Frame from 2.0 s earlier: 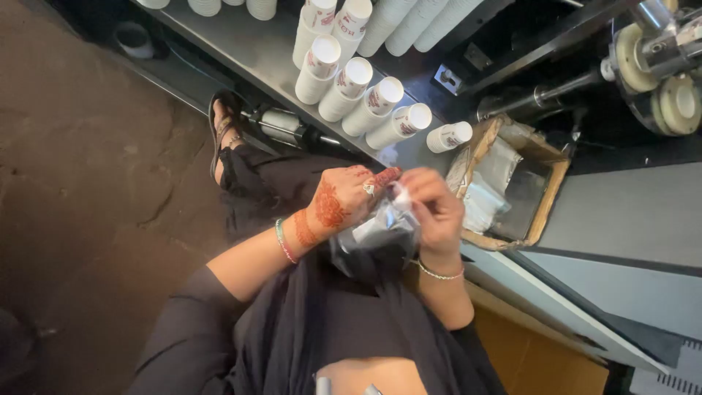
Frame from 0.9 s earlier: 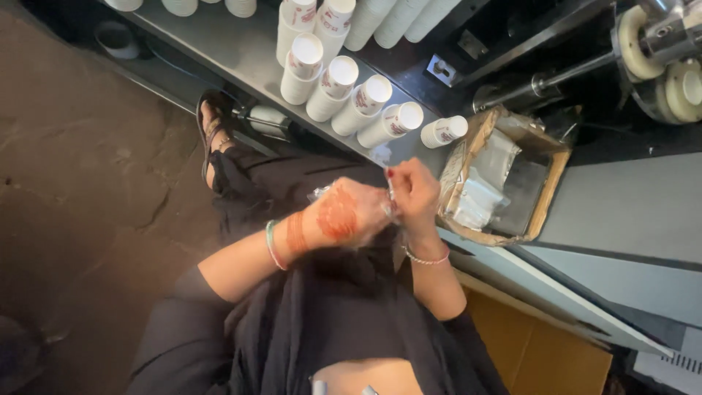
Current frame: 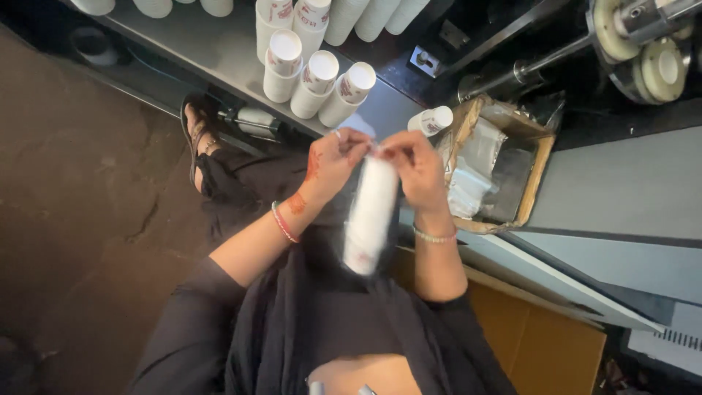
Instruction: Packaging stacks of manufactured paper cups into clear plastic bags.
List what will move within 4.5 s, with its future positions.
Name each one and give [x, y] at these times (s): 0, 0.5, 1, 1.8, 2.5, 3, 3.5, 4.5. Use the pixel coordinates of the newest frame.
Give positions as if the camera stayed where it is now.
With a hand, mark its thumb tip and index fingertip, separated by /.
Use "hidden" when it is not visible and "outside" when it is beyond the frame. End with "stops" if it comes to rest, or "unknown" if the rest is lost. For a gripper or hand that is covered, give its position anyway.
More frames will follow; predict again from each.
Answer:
stack of white printed paper cups: [371, 214] [363, 243] [435, 292] hidden hidden hidden hidden hidden
stack of white printed paper cups: [310, 22] [310, 22] [310, 22] [383, 61] [372, 120] stops
clear plastic bag: [370, 217] [363, 245] [435, 292] hidden hidden hidden hidden hidden
clear plastic bag: hidden hidden [358, 209] [346, 217] [336, 201] [345, 184] [348, 207] [351, 220]
left hand: [367, 145]/[368, 142] [390, 219]/[385, 205] [363, 176]/[361, 180] [342, 185]/[344, 185] [343, 130]/[335, 126] [307, 119]/[311, 118] [353, 156]/[343, 161] [350, 172]/[341, 182]
right hand: [387, 152]/[385, 148] [384, 235]/[391, 210] [459, 222]/[462, 213] [388, 69]/[406, 53] [350, 201]/[351, 199] [378, 195]/[393, 204] [364, 199]/[377, 208] [397, 251]/[371, 243]

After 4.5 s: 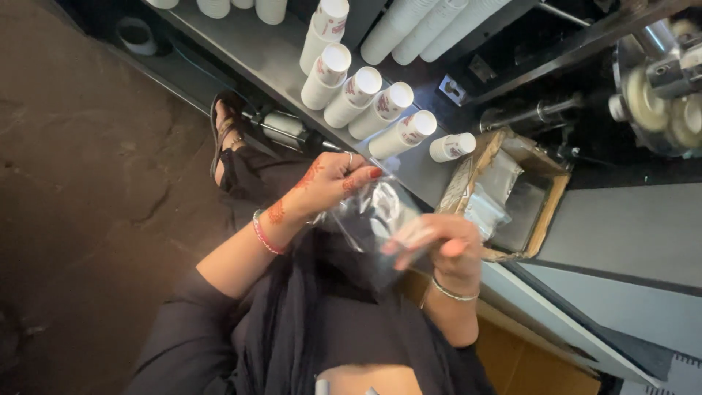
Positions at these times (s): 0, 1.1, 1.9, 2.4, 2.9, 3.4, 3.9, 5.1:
stack of white printed paper cups: [403, 134] [403, 134] [384, 195] [404, 243] [498, 305] hidden hidden hidden
clear plastic bag: [375, 223] [384, 224] [379, 204] [398, 237] [492, 305] hidden hidden hidden
clear plastic bag: hidden hidden hidden hidden [397, 224] [382, 201] [358, 184] [380, 229]
left hand: [378, 177]/[366, 186] [385, 215]/[380, 209] [376, 159]/[375, 153] [414, 221]/[421, 191] [425, 182]/[425, 183] [371, 120]/[369, 120] [357, 145]/[350, 152] [383, 203]/[393, 197]
right hand: [425, 257]/[394, 247] [392, 174]/[397, 181] [403, 148]/[406, 146] [481, 163]/[486, 167] [487, 263]/[495, 261] [396, 203]/[396, 211] [383, 191]/[387, 188] [437, 167]/[441, 149]

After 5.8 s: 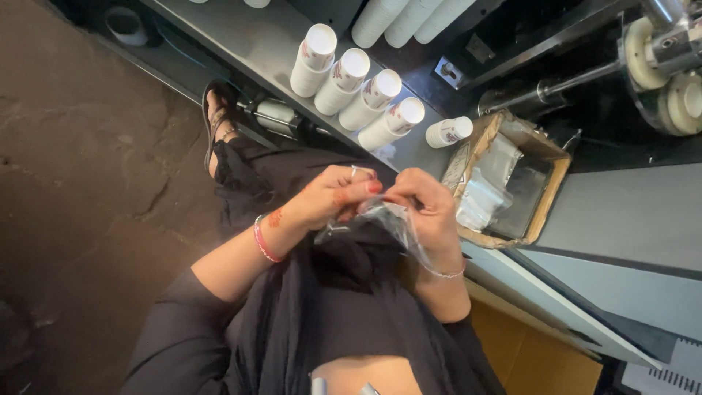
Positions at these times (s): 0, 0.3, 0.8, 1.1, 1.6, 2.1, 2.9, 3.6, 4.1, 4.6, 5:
stack of white printed paper cups: [392, 124] [392, 124] [390, 141] [388, 196] [380, 242] [483, 292] hidden hidden hidden hidden hidden
tall stack of white printed paper cups: hidden hidden hidden hidden hidden hidden hidden hidden outside outside [331, 160]
clear plastic bag: [384, 225] [390, 214] [399, 152] [388, 207] [380, 242] [483, 292] hidden hidden hidden hidden hidden
clear plastic bag: hidden hidden hidden hidden hidden [333, 204] [340, 163] [333, 177] [333, 200] [348, 191] [348, 214]
left hand: [379, 190]/[364, 204] [394, 203]/[379, 199] [361, 151]/[359, 149] [366, 151]/[366, 148] [398, 219]/[401, 188] [348, 119]/[352, 116] [352, 82]/[348, 76] [331, 114]/[327, 114] [327, 124]/[327, 127] [337, 94]/[341, 94] [313, 124]/[301, 87]
right hand: [381, 203]/[387, 203] [394, 159]/[398, 165] [397, 138]/[397, 130] [397, 140]/[397, 139] [436, 171]/[434, 172] [490, 250]/[500, 241] [385, 114]/[395, 105] unknown

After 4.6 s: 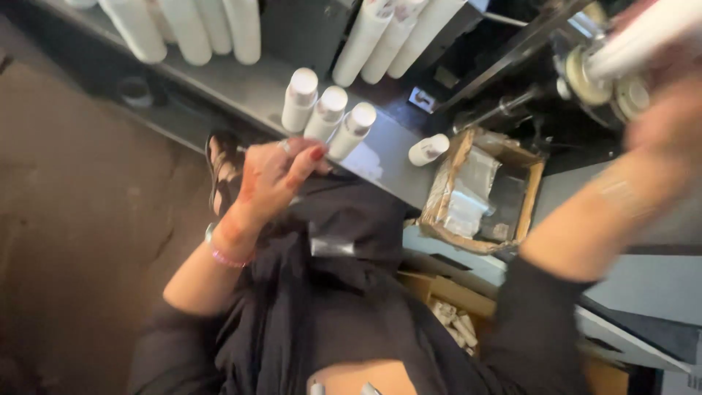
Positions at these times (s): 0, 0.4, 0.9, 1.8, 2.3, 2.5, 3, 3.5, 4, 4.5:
short stack of white printed paper cups: [429, 149] [429, 149] [429, 149] [429, 149] [429, 149] [404, 176] [367, 168] [364, 169] [358, 166] [353, 157]
tall stack of white printed paper cups: [647, 38] [317, 202] [379, 178] [346, 165] [324, 138] stops
stack of white printed paper cups: hidden hidden hidden hidden [455, 145] [426, 161] [385, 154] [372, 159] [404, 146] [388, 154]
clear plastic bag: [329, 230] [334, 251] [337, 267] [320, 241] [338, 259] [344, 261] [330, 257] [341, 256] [347, 256] [340, 247]
left hand: [315, 148]/[319, 147] [295, 174]/[285, 143] [355, 208]/[344, 183] [344, 179]/[342, 190] [353, 175]/[346, 190] [347, 181]/[343, 189] [336, 178]/[334, 185] [353, 180]/[345, 193] [357, 184]/[344, 199] [344, 177]/[337, 187]
right hand: [527, 83]/[538, 48] [357, 238]/[352, 213] [386, 206]/[407, 164] [360, 180]/[381, 151] [423, 157]/[460, 137] [397, 181]/[423, 161] [352, 177]/[375, 159] [367, 172]/[386, 149] [395, 159]/[418, 139] [371, 193]/[376, 179]

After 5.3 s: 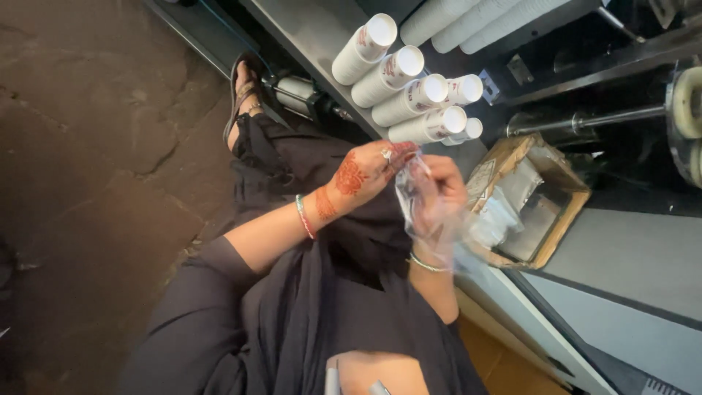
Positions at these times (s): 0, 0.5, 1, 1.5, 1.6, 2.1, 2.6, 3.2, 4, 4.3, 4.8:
short stack of white printed paper cups: [428, 126] [428, 126] [436, 122] [403, 173] [408, 207] [405, 198] [403, 189] [395, 197] [376, 197] stops
clear plastic bag: [428, 214] [423, 214] [533, 173] [389, 197] [402, 212] [400, 199] [399, 190] [390, 198] [372, 198] stops
left hand: [408, 161]/[415, 148] [414, 198]/[409, 189] [432, 114]/[435, 116] [409, 135]/[411, 129] [430, 129]/[433, 121] [418, 198]/[427, 153] [409, 181]/[424, 154] [409, 211]/[425, 151] [387, 178]/[409, 150] [384, 175]/[407, 149] [384, 171]/[404, 143]
right hand: [418, 172]/[420, 172] [417, 168]/[421, 172] [470, 120]/[480, 107] [443, 140]/[448, 138] [445, 154]/[450, 152] [454, 175]/[452, 162] [432, 179]/[434, 171] [456, 173]/[440, 168] [419, 180]/[424, 163] [413, 183]/[422, 161] [405, 183]/[423, 153]

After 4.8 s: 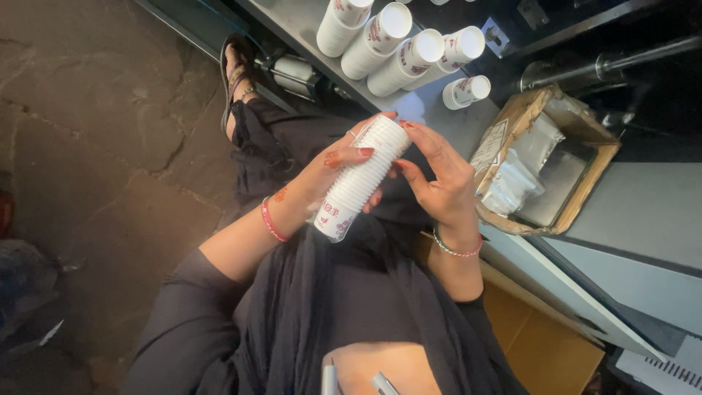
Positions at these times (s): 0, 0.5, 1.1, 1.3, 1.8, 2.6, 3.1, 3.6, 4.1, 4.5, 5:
short stack of white printed paper cups: [361, 178] [358, 173] [355, 167] [355, 166] [355, 160] [344, 142] [529, 128] hidden hidden hidden hidden
tall stack of white printed paper cups: hidden hidden hidden hidden hidden hidden hidden outside [305, 15] [432, 104] [442, 89]
clear plastic bag: [361, 178] [358, 173] [355, 167] [355, 166] [354, 163] [343, 144] [529, 128] hidden hidden hidden hidden
left hand: [366, 153]/[391, 116] [364, 145]/[384, 112] [361, 140]/[377, 104] [360, 139]/[374, 102] [358, 135]/[371, 95] [344, 114]/[354, 75] [310, 18]/[310, 28] outside [313, 66]/[281, 35] [397, 131]/[382, 98] [395, 106]/[387, 116]
right hand: [396, 162]/[409, 128] [386, 162]/[403, 120] [376, 169]/[395, 118] [373, 174]/[391, 121] [369, 176]/[381, 129] [360, 169]/[366, 127] [486, 179]/[461, 126] [669, 262]/[590, 237] [511, 165]/[498, 137] [413, 121]/[451, 82] [424, 107]/[470, 66]

